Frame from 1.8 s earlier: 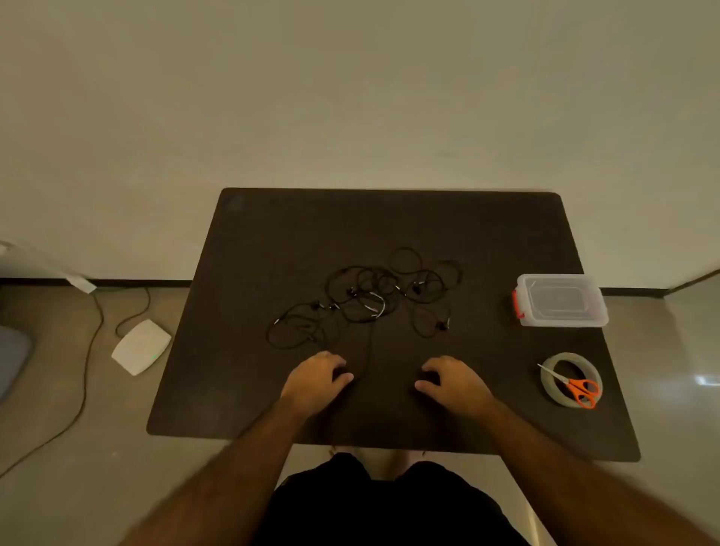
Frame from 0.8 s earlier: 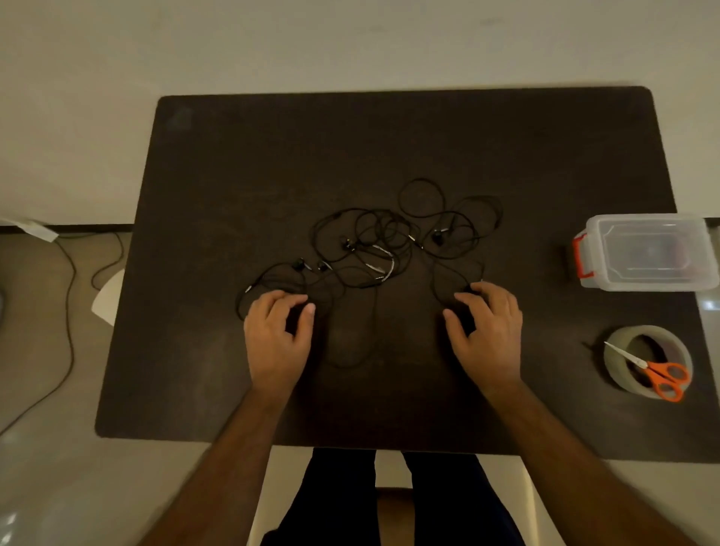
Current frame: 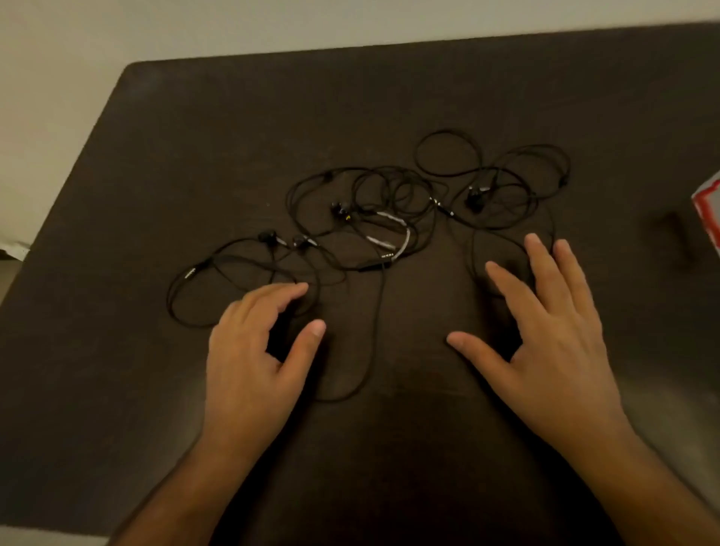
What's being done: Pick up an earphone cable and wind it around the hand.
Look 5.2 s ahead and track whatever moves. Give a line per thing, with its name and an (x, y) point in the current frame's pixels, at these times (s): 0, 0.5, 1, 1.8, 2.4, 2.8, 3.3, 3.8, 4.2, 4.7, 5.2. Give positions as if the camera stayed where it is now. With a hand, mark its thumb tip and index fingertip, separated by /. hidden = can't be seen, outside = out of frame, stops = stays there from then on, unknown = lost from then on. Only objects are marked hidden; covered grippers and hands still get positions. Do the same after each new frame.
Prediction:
black earphone cable: (495, 194) (495, 194) (495, 194) (560, 199) outside hidden hidden hidden hidden hidden hidden
left hand: (318, 323)/(308, 285) (331, 333)/(320, 286) (325, 337)/(322, 297) (480, 328)/(474, 272) outside unknown
right hand: (453, 334)/(490, 265) (450, 328)/(490, 263) (467, 330)/(488, 301) (683, 178)/(668, 212) unknown

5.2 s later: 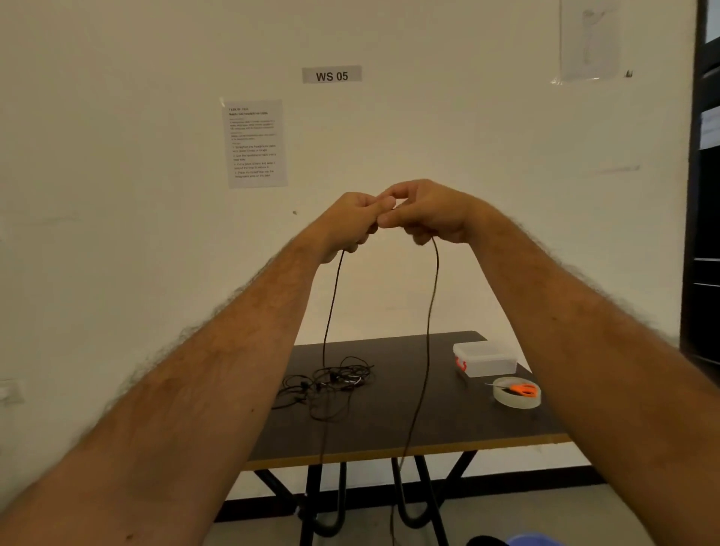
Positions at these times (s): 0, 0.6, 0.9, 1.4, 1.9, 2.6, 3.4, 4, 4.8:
black earphone cable: (434, 243) (409, 251) (406, 247) (428, 254) (424, 265) (421, 326) (422, 329) (398, 346) (381, 343)
left hand: (391, 198)/(382, 225) (373, 197)/(372, 224) (373, 207)/(373, 233) (375, 213)/(376, 239) (380, 209)/(379, 238) (378, 269)/(378, 296) (374, 279)/(378, 309) (398, 293)/(406, 322) (377, 254)/(388, 280)
right hand: (382, 225)/(377, 217) (375, 217)/(372, 214) (391, 200)/(389, 204) (389, 200)/(395, 203) (388, 223)/(387, 223) (387, 258)/(388, 261) (391, 274)/(387, 275) (374, 281)/(369, 278) (368, 340)/(367, 354)

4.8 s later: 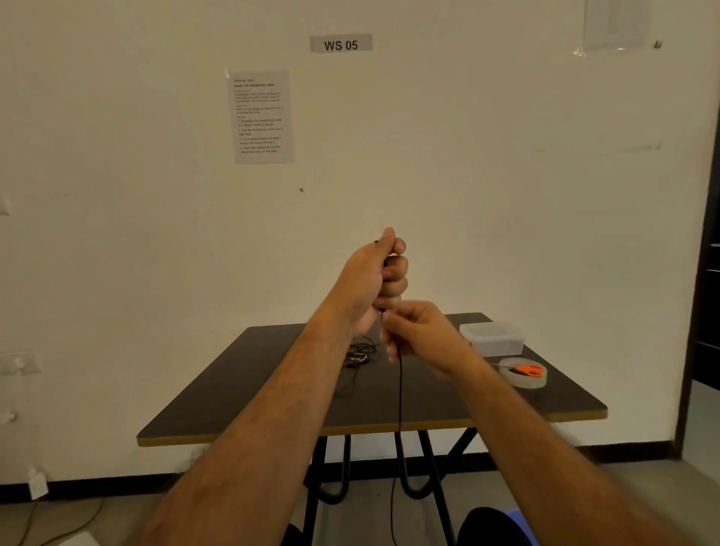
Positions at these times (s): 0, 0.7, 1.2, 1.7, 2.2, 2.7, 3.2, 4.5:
black earphone cable: (390, 317) (382, 378) (394, 415) (398, 451) (401, 486) (356, 482) (387, 487) (351, 453)
left hand: (389, 227)/(399, 254) (380, 304)/(389, 330) (392, 375)/(394, 425) (390, 420)/(398, 479) (402, 441)/(398, 487) (361, 402)/(365, 435) (390, 432)/(390, 484) (344, 384)/(358, 413)
right hand: (377, 315)/(376, 329) (385, 390)/(380, 400) (398, 408)/(396, 412) (407, 429)/(403, 425) (400, 479)/(385, 484) outside (394, 494)/(384, 502) (377, 542)/(360, 538)

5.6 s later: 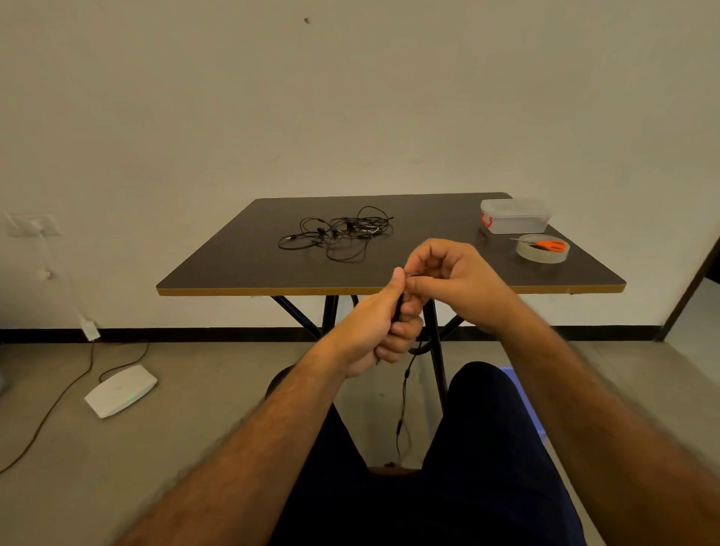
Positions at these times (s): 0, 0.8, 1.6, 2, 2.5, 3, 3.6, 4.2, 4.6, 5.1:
black earphone cable: (399, 305) (363, 287) (400, 297) (409, 297) (394, 290) (386, 316) (408, 303) (397, 277) (393, 281) (397, 285)
left hand: (401, 268)/(405, 314) (352, 223)/(373, 253) (401, 259)/(410, 306) (416, 256)/(420, 302) (379, 224)/(406, 263) (380, 227)/(402, 265) (408, 260)/(420, 314) (409, 246)/(389, 291) (393, 243)/(372, 286) (384, 242)/(368, 283)
right hand: (406, 281)/(404, 274) (386, 362)/(370, 352) (415, 288)/(401, 277) (420, 274)/(415, 270) (401, 306)/(392, 321) (385, 341)/(369, 337) (423, 286)/(419, 286) (420, 265)/(401, 278) (406, 285)/(395, 288) (404, 276)/(395, 284)

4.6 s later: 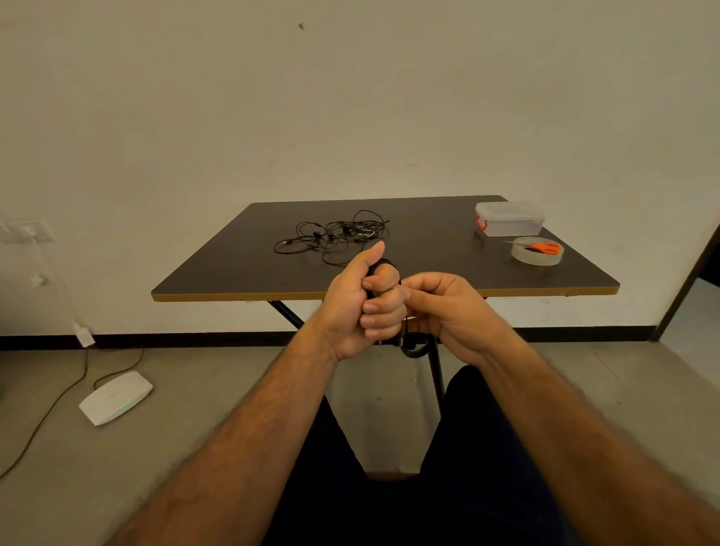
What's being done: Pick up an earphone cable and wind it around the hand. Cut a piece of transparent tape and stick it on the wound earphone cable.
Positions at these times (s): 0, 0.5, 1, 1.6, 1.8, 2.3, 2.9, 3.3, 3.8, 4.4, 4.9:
black earphone cable: (387, 287) (391, 291) (397, 292) (401, 291) (401, 289) (441, 253) (450, 265) (447, 259) (450, 259) (458, 262) (458, 262)
left hand: (387, 249)/(367, 292) (378, 247)/(363, 290) (389, 247)/(374, 288) (386, 235)/(391, 279) (378, 240)/(390, 275) (411, 241)/(421, 258) (432, 248)/(423, 243) (433, 249)/(431, 246) (433, 247)/(431, 251) (433, 235)/(432, 240) (486, 231)/(484, 233)
right hand: (401, 291)/(389, 294) (399, 282)/(389, 289) (405, 281)/(390, 290) (408, 281)/(395, 290) (412, 277)/(402, 288) (452, 240)/(446, 253) (451, 253)/(450, 261) (444, 252)/(447, 256) (455, 242)/(460, 253) (465, 237)/(464, 243) (542, 246)/(548, 240)

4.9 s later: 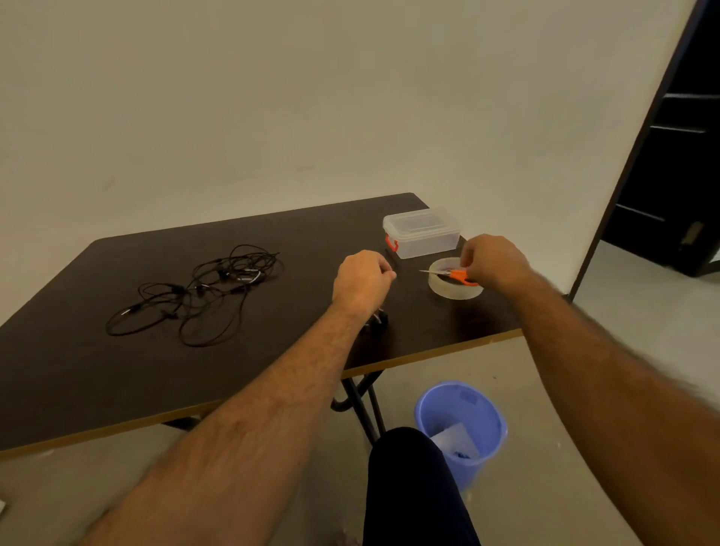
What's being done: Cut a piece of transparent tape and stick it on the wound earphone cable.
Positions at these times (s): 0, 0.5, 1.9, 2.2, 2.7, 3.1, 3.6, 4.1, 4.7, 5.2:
black earphone cable: (377, 320) (377, 320) (377, 320) (352, 313) (351, 314) (356, 313) (343, 293) (338, 286) (335, 310) (338, 310)
left hand: (392, 270)/(391, 270) (402, 249)/(402, 249) (324, 273)/(329, 289) (329, 303)/(326, 303) (339, 308)/(332, 301) (336, 300)/(335, 298) (329, 283)/(340, 289) (317, 282)/(327, 292) (318, 328)/(333, 312) (328, 316)/(331, 310)
right hand: (461, 275)/(466, 266) (459, 279)/(463, 268) (338, 294)/(341, 294) (339, 295)/(343, 298) (343, 302)/(344, 297) (349, 302)/(349, 302) (344, 276)/(338, 277) (349, 274)/(334, 270) (348, 313)/(333, 312) (350, 319)/(333, 313)

